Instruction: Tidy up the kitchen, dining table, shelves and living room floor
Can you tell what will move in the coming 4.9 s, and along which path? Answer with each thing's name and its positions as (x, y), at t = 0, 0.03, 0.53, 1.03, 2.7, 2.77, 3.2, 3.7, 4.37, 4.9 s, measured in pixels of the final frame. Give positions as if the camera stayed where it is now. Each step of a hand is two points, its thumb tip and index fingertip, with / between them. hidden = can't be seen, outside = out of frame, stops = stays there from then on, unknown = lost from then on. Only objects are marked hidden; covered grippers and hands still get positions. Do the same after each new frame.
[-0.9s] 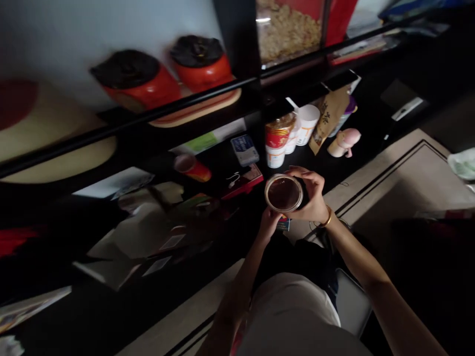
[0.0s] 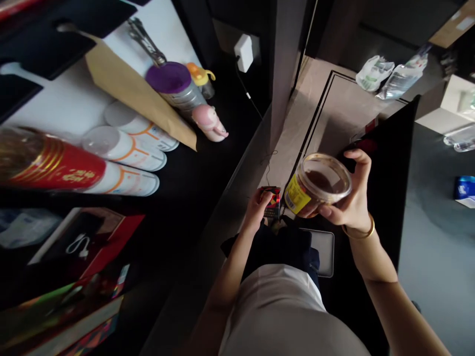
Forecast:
clear jar with yellow label: (317, 185) (320, 179) (333, 91) (355, 53) outside outside (416, 9) (383, 54) (380, 61) (380, 61)
small black printed box: (272, 202) (274, 197) (292, 117) (310, 88) hidden hidden (402, 1) (377, 46) hidden hidden
white plastic shopping bag of rubbish: (373, 73) (373, 73) (373, 73) (373, 73) (373, 73) (373, 73) (373, 73) (373, 73) (364, 72) (362, 75)
left hand: (272, 191)/(273, 190) (274, 187)/(275, 186) (295, 103)/(294, 112) (314, 75)/(312, 87) unknown
right hand: (316, 210)/(345, 160) (322, 199)/(347, 153) (336, 91)/(352, 77) (361, 44)/(370, 46) outside outside (413, 8)/(421, 7) (382, 53)/(387, 52) (378, 68)/(380, 69) (378, 72)/(378, 74)

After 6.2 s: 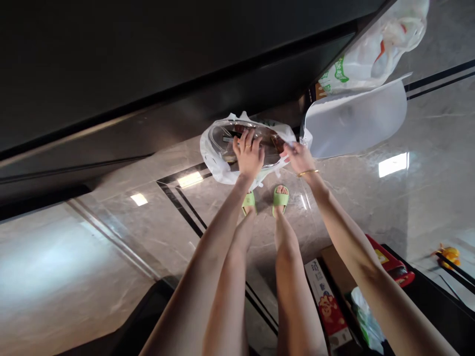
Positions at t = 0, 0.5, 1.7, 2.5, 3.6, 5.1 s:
red Mario trash bin with lid: (387, 262) (387, 262) (387, 262) (395, 289) (369, 264) (369, 264)
translucent printed bin liner with rubbish: hidden hidden hidden (409, 288) (391, 278) outside
left hand: (264, 150)/(263, 138) (229, 172)/(219, 157) outside (417, 274)/(411, 272) (398, 265)/(393, 260) outside
right hand: (282, 145)/(280, 156) (293, 161)/(289, 152) outside (408, 317)/(405, 313) (382, 291)/(377, 287) outside

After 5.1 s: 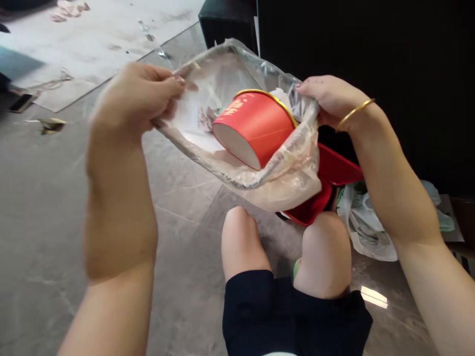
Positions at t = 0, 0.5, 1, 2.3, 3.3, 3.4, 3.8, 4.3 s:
translucent printed bin liner with rubbish: (243, 129) (217, 184) (197, 206) (163, 246) (189, 243) (179, 253) (156, 264) (181, 269)
black rectangular bin liner ring: (237, 114) (219, 182) (197, 204) (177, 237) (203, 236) (183, 254) (181, 248) (192, 259)
left hand: (183, 86)/(184, 99) (186, 178)/(190, 183) unknown
right hand: (294, 88)/(290, 103) (241, 164)/(242, 162) (212, 194)/(214, 187) (186, 215)/(204, 217) (209, 212)/(199, 199) (203, 218)/(188, 209) (196, 214)/(194, 221) (202, 230)/(203, 234)

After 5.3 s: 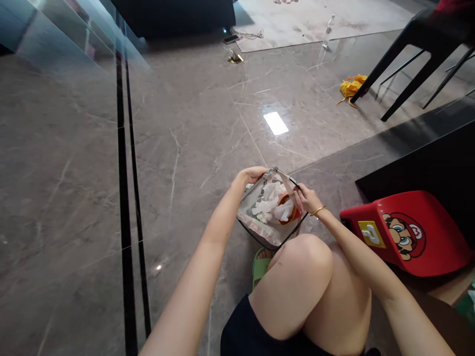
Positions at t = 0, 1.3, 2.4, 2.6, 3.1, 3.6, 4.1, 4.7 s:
translucent printed bin liner with rubbish: (272, 209) (274, 204) (275, 201) (275, 204) (273, 189) (265, 182) (268, 184) (276, 181)
black rectangular bin liner ring: (272, 208) (278, 197) (327, 200) stops
left hand: (276, 174)/(273, 178) (238, 179)/(240, 182) (270, 214)/(268, 212) (262, 205)/(262, 205) (239, 156)/(238, 157) (220, 157)/(218, 160) (224, 164)/(224, 166) (258, 161)/(257, 161)
right hand: (296, 191)/(292, 191) (301, 185)/(301, 188) (307, 231)/(308, 228) (302, 220)/(303, 223) (304, 169)/(308, 178) (311, 145)/(309, 148) (301, 179)/(310, 171) (302, 189)/(308, 191)

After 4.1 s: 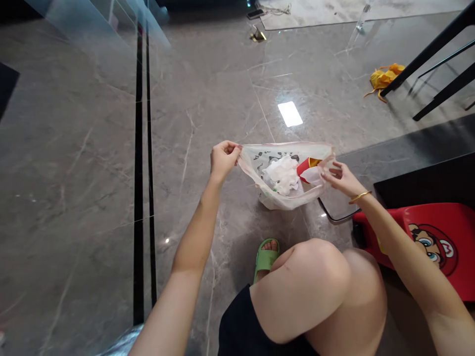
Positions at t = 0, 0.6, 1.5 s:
translucent printed bin liner with rubbish: (286, 175) (295, 173) hidden
left hand: (241, 148)/(240, 150) (277, 149)/(276, 149) unknown
right hand: (322, 174)/(333, 166) (325, 185)/(330, 188) unknown

